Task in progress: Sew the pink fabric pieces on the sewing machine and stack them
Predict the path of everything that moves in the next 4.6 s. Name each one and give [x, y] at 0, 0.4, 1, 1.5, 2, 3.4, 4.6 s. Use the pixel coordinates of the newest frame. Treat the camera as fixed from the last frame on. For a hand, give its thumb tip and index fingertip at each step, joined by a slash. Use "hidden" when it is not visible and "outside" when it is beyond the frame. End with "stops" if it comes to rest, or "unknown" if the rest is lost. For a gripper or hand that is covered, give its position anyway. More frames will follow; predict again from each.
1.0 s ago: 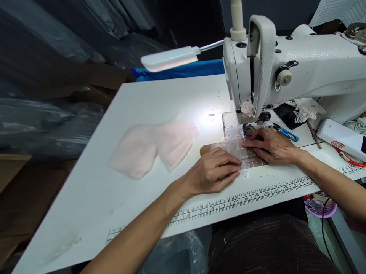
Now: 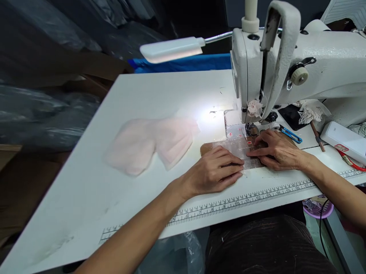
sheer pink fabric piece: [238, 151] [242, 149] [243, 147] [243, 150] [243, 148] [243, 139] [243, 138]
left hand: [242, 172]/[243, 172] [240, 148]/[243, 143] [243, 140]/[246, 134] [243, 142]/[246, 133] [245, 142]/[245, 133] [245, 142]/[245, 134] [247, 150]/[245, 154]
right hand: [258, 157]/[246, 157] [258, 156]/[245, 157] [256, 149]/[245, 145] [256, 149]/[245, 146] [258, 148]/[245, 144] [257, 147]/[247, 142] [259, 144]/[247, 141]

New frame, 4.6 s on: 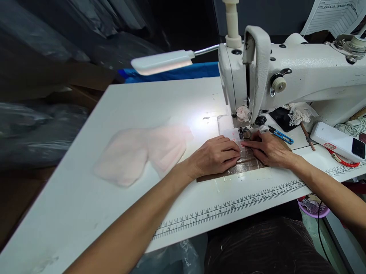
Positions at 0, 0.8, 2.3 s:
sheer pink fabric piece: [236, 142] [233, 137] [228, 125]
left hand: [240, 154]/[239, 157] [236, 157]/[240, 153] [236, 151]/[238, 138]
right hand: [252, 147]/[241, 144] [249, 149]/[240, 143] [252, 132]/[254, 141]

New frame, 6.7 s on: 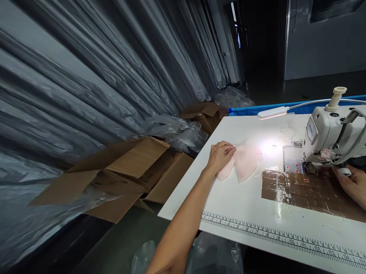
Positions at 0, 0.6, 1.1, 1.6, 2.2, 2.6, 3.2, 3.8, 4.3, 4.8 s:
sheer pink fabric piece: [228, 164] [277, 178] [295, 189] [290, 182] [287, 189] [294, 190] [299, 186] [295, 184] [298, 180] [289, 181]
left hand: [236, 149]/[235, 149] [271, 160]/[271, 169] [283, 166]/[280, 179] [279, 174]/[279, 175] [272, 193]/[264, 191] [289, 208]/[292, 213] [288, 184]/[287, 174] [292, 174]/[284, 170] [288, 162]/[275, 164] [282, 162]/[277, 156]
right hand: [325, 167]/[334, 177] [323, 202]/[305, 180] [317, 182]/[320, 190] [307, 174]/[312, 195] [313, 183]/[313, 192] [305, 193]/[293, 181] [322, 183]/[320, 178] [305, 176]/[304, 179] [308, 164]/[312, 174] [312, 177]/[317, 178]

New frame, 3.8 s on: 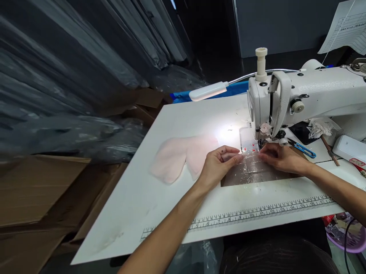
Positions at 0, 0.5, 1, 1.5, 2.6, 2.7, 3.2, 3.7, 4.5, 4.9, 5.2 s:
sheer pink fabric piece: [249, 165] [251, 162] [247, 164] [256, 164] [249, 166] [249, 166] [249, 167] [248, 167] [254, 161] stops
left hand: [244, 157]/[238, 154] [237, 146]/[227, 151] [233, 147]/[228, 142] [254, 173]/[254, 159] [247, 160]/[237, 149] [247, 160]/[237, 150] [247, 161]/[237, 150] [243, 159]/[237, 151] [256, 153]/[258, 151] [258, 157]/[261, 146] [257, 157]/[260, 147]
right hand: [257, 155]/[258, 158] [260, 143]/[265, 151] [266, 154]/[270, 154] [265, 158]/[272, 159] [262, 162]/[253, 157] [263, 162]/[254, 157] [264, 163]/[254, 161] [266, 170]/[256, 170] [267, 166]/[258, 161] stops

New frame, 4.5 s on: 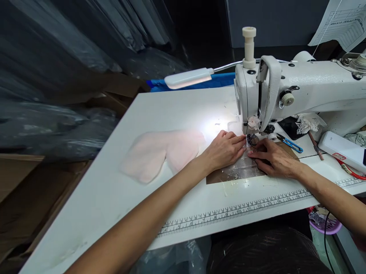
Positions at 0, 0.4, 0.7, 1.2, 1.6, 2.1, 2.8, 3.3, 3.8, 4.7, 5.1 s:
sheer pink fabric piece: [242, 157] [244, 158] [244, 158] [244, 158] [244, 158] [246, 155] [245, 152] [240, 142] [242, 148] [243, 149] [242, 146]
left hand: [245, 149]/[247, 147] [246, 153]/[249, 142] [245, 153]/[249, 143] [245, 153]/[249, 143] [246, 153]/[250, 142] [247, 155]/[246, 152] [247, 155]/[246, 148] [243, 150]/[244, 145] [246, 164]/[248, 163] stops
right hand: [255, 162]/[246, 157] [256, 160]/[247, 154] [256, 159]/[246, 155] [256, 159]/[247, 155] [257, 158]/[248, 155] [257, 158]/[248, 155] [256, 157]/[247, 152] [263, 147]/[252, 145] [263, 146]/[256, 149] [257, 152]/[247, 148] [260, 146]/[250, 143]

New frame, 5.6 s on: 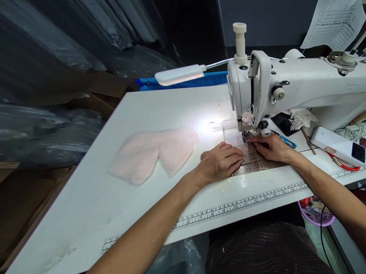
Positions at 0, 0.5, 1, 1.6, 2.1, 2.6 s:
sheer pink fabric piece: [237, 144] [236, 142] [235, 139] [235, 136] [233, 133] [231, 131]
left hand: [243, 158]/[244, 160] [240, 165]/[243, 163] [240, 163]/[244, 154] [239, 159]/[243, 147] [239, 157]/[241, 143] [240, 156]/[240, 142]
right hand: [255, 145]/[245, 143] [252, 153]/[243, 150] [250, 151]/[242, 145] [251, 150]/[243, 146] [253, 148]/[246, 146] [259, 133]/[262, 142]

